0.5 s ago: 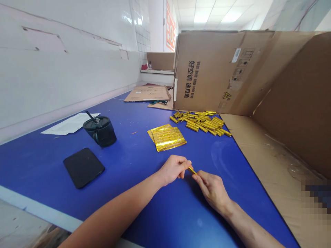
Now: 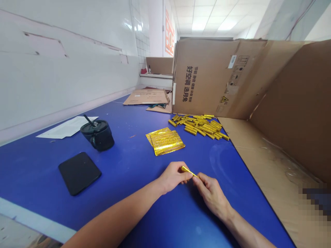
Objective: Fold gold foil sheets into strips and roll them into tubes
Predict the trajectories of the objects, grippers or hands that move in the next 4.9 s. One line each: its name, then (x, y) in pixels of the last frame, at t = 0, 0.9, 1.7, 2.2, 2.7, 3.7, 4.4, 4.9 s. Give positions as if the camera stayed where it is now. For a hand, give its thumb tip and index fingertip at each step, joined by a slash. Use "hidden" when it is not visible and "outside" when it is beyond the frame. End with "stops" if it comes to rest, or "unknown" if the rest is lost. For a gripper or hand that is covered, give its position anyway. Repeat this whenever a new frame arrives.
left hand: (194, 174)/(189, 174) (185, 161)/(185, 167) (188, 174)/(188, 179) (187, 168)/(187, 168) (190, 172)/(189, 173) (190, 171)/(189, 177) (192, 180)/(192, 183) (188, 169)/(188, 175)
right hand: (194, 177)/(198, 188) (194, 178)/(200, 187) (194, 178)/(203, 191) (199, 171)/(199, 182) (195, 174)/(198, 186) (195, 177)/(200, 191) (194, 179)/(196, 191) (198, 176)/(199, 188)

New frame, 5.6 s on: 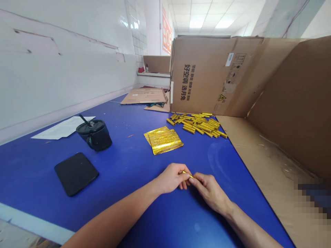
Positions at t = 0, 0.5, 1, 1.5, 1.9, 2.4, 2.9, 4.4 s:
folded gold foil strip: (189, 175) (189, 171) (191, 181) (193, 177) (193, 172) (192, 168) (192, 170) (196, 184)
left hand: (192, 175)/(190, 178) (187, 165)/(186, 170) (193, 181)/(190, 186) (190, 177)/(190, 184) (188, 171)/(189, 177) (188, 166)/(190, 169) (193, 178)/(191, 168) (192, 181)/(194, 171)
right hand: (191, 178)/(193, 188) (194, 175)/(200, 186) (193, 174)/(196, 187) (196, 171)/(201, 184) (200, 166)/(204, 180) (201, 165)/(202, 172) (198, 168)/(202, 176) (198, 169)/(198, 172)

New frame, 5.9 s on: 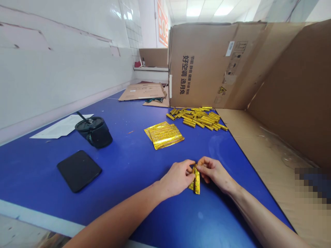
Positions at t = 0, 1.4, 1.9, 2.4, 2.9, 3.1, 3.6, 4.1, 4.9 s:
folded gold foil strip: (195, 180) (196, 177) (197, 174) (197, 173) (196, 166) (196, 162) (195, 162) (194, 164) (192, 170)
left hand: (193, 175)/(198, 165) (192, 182)/(200, 165) (191, 184)/(203, 163) (192, 183)/(205, 162) (196, 173)/(201, 162) (195, 168)/(199, 159) (191, 164)/(194, 158) (190, 163)/(193, 161) (190, 166)/(195, 164)
right hand: (196, 166)/(199, 169) (198, 165)/(201, 169) (200, 162)/(202, 166) (201, 161)/(202, 164) (202, 159)/(202, 163) (203, 158)/(204, 164) (202, 160)/(203, 163) (200, 161)/(201, 156) (199, 162)/(195, 161)

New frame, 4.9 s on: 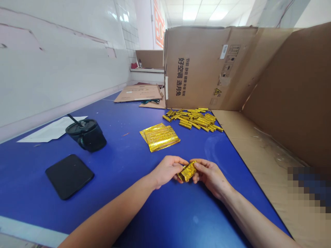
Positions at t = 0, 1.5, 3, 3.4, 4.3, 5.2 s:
folded gold foil strip: (188, 172) (187, 174) (191, 173) (193, 170) (193, 173) (190, 163)
left hand: (186, 168)/(190, 166) (182, 175)/(187, 173) (185, 171)/(193, 173) (187, 174)/(197, 169) (187, 175)/(197, 172) (184, 171)/(192, 165)
right hand: (194, 164)/(191, 163) (192, 167)/(189, 164) (193, 164)/(198, 167) (197, 162)/(196, 160) (196, 163)/(198, 164) (191, 173)/(189, 165)

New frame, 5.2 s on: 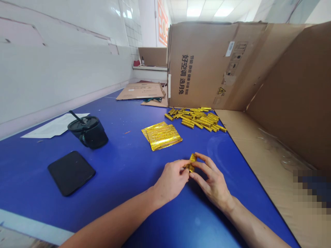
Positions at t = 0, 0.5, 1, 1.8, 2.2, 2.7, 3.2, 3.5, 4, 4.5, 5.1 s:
folded gold foil strip: (192, 163) (190, 162) (191, 160) (193, 161) (193, 168) (191, 168) (191, 169) (191, 170) (191, 173) (192, 172) (193, 175)
right hand: (193, 174)/(191, 165) (194, 173)/(188, 164) (196, 173)/(191, 166) (194, 173)/(195, 156) (193, 173)/(193, 161) (193, 170)/(189, 164) (193, 170)/(188, 168) (195, 170)/(190, 167) (194, 172)/(190, 169) (193, 170)/(192, 169) (193, 170)/(192, 171)

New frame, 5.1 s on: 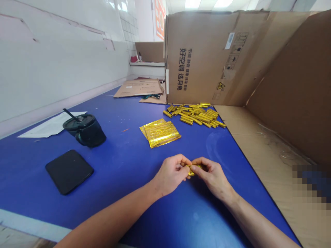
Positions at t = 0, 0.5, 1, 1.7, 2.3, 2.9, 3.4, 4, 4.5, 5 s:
folded gold foil strip: (191, 171) (190, 169) (189, 170) (189, 165) (189, 167) (187, 167) (189, 168) (190, 163) (191, 166) (190, 167)
left hand: (189, 169)/(192, 167) (185, 168)/(189, 167) (186, 165)/(189, 166) (192, 165)/(190, 162) (188, 166)/(191, 164) (186, 167)/(190, 167) (187, 167)/(189, 164) (190, 165)/(190, 163) (191, 162)/(192, 162) (190, 161)/(191, 165)

